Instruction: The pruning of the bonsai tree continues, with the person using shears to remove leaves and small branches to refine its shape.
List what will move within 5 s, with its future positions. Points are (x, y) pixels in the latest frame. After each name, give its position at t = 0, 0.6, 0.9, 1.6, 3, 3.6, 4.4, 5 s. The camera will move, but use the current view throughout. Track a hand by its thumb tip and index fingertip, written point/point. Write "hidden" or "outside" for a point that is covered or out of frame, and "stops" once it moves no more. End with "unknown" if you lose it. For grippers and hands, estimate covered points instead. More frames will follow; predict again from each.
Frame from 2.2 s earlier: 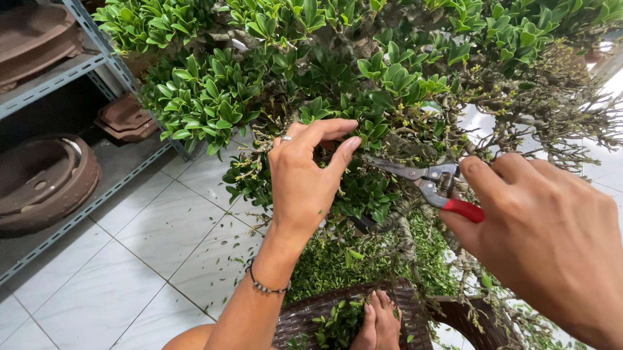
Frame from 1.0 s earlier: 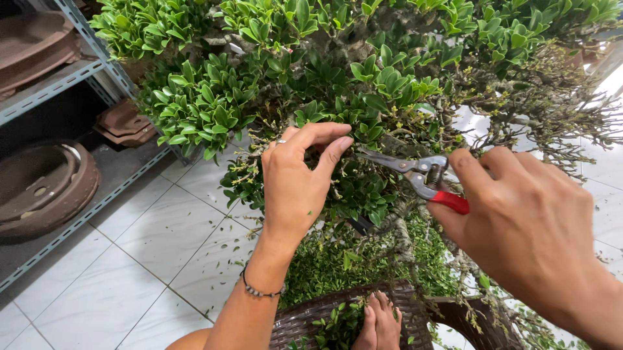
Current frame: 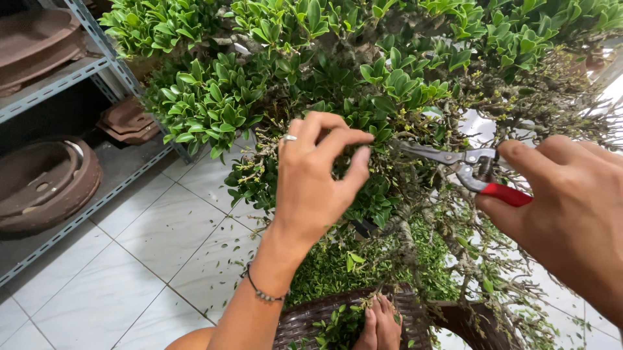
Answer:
red-handled pruning shears: (474, 166) (459, 160) (465, 163) (458, 161) (448, 179) (440, 183) (437, 170) (457, 168)
left hand: (364, 154)/(367, 143) (369, 148)/(367, 142) (368, 146)/(366, 141) (368, 148)/(366, 143) (367, 147)/(364, 142) (369, 149)/(367, 144) (369, 148)/(368, 144) (350, 146)/(344, 145)
right hand: (474, 205)/(502, 160) (463, 195)/(487, 145) (470, 194)/(490, 151) (460, 187)/(467, 147) (446, 210)/(485, 188) (431, 209)/(483, 209) (442, 193)/(475, 166) (461, 197)/(494, 157)

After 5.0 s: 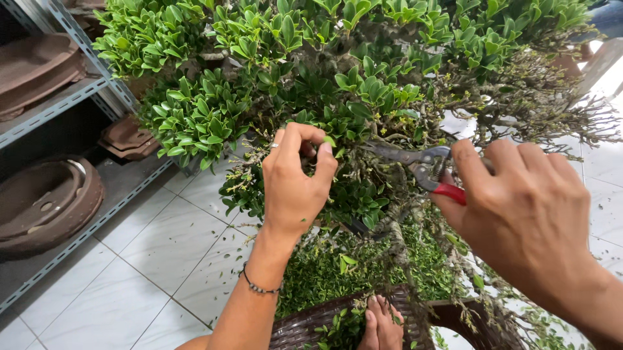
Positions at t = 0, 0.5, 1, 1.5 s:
red-handled pruning shears: (434, 168) (426, 157) (427, 158) (423, 154)
left hand: (329, 152)/(323, 151) (331, 164)/(342, 147) stops
right hand: (440, 196)/(467, 155) (427, 186)/(460, 155) (428, 180)/(451, 164) (424, 172)/(452, 167)

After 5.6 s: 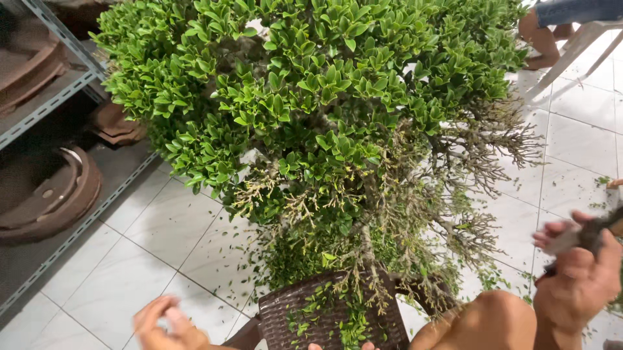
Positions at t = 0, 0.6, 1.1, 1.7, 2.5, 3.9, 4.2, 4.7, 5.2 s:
red-handled pruning shears: (584, 238) (426, 187) (410, 188) (405, 192) (403, 191) (397, 186) (406, 185) (399, 183) (408, 185)
left hand: (168, 315)/(164, 307) (342, 203)/(349, 179) (337, 219)/(358, 189) (342, 219)/(358, 190) (342, 221)/(357, 192) (342, 217)/(357, 194) stops
right hand: (575, 254)/(576, 223) (433, 213)/(445, 184) (413, 217)/(425, 181) (408, 215)/(420, 189) (408, 213)/(419, 187) (409, 206)/(422, 192) (409, 215)/(424, 175) (400, 209)/(418, 179) (408, 217)/(426, 177)

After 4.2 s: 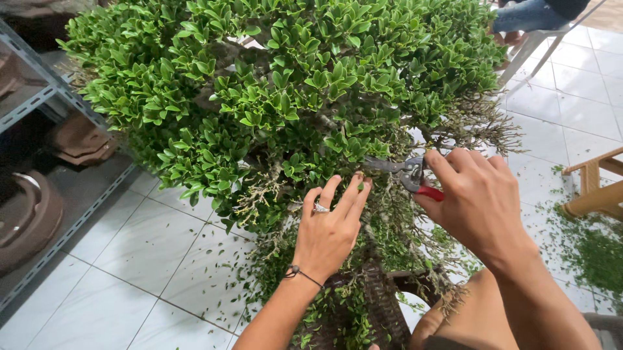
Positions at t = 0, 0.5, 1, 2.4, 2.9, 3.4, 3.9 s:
red-handled pruning shears: (414, 175) (408, 173) (416, 175) (384, 163) (406, 151) (396, 151) (387, 147)
right hand: (418, 205)/(432, 163) (410, 199)/(426, 167) (419, 206)/(434, 165) (394, 189)/(403, 162) (406, 177)/(427, 149) (392, 177)/(411, 142) (391, 167)/(407, 138)

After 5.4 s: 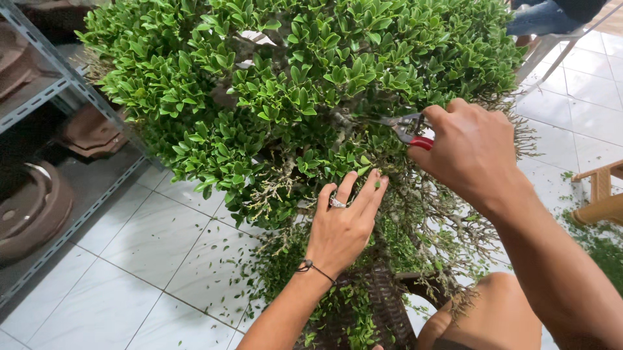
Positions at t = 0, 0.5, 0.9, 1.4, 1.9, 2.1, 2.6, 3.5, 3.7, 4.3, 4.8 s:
red-handled pruning shears: (411, 129) (400, 126) (491, 122) (515, 150) (462, 184) (455, 190) (456, 199) (435, 194) (437, 194) (449, 191) (436, 194)
left hand: (371, 209)/(386, 184) (364, 212)/(382, 188) (349, 181)/(343, 167) (350, 182)/(356, 172) (261, 307)/(258, 284) (293, 262)/(288, 245) (371, 177)/(368, 163) (401, 157)/(399, 140) (401, 157)/(403, 142) (394, 158)/(395, 151) (391, 165)/(393, 158)
right hand: (413, 150)/(434, 130) (406, 154)/(415, 123) (475, 144)/(491, 117) (499, 166)/(511, 132) (457, 204)/(454, 173) (463, 208)/(452, 227) (452, 210)/(450, 209) (434, 206)/(431, 192) (437, 207)/(435, 192) (448, 202)/(452, 227) (439, 197)/(448, 237)

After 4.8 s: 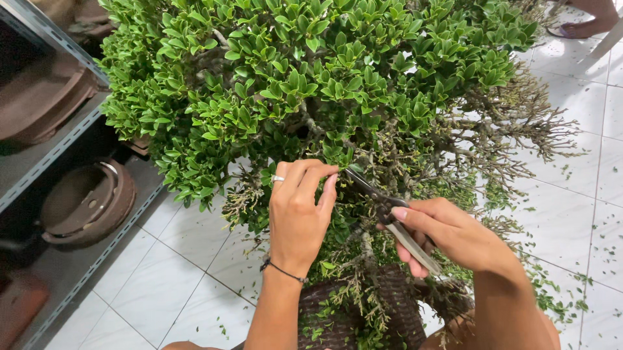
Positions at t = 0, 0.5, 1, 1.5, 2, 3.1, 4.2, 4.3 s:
red-handled pruning shears: (392, 214) (389, 212) (409, 197) (401, 198) (403, 215) (391, 207) (399, 200) (398, 198)
left hand: (335, 183)/(335, 175) (334, 182)/(335, 177) (353, 194)/(348, 184) (339, 204)/(342, 193) (357, 186)/(354, 158) (343, 194)/(343, 183) stops
right hand: (393, 217)/(403, 262) (392, 217)/(382, 244) (410, 216)/(406, 181) (404, 217)/(404, 185) (399, 233)/(412, 239) (393, 215)/(400, 236) (406, 221)/(410, 186) (400, 219)/(411, 184)

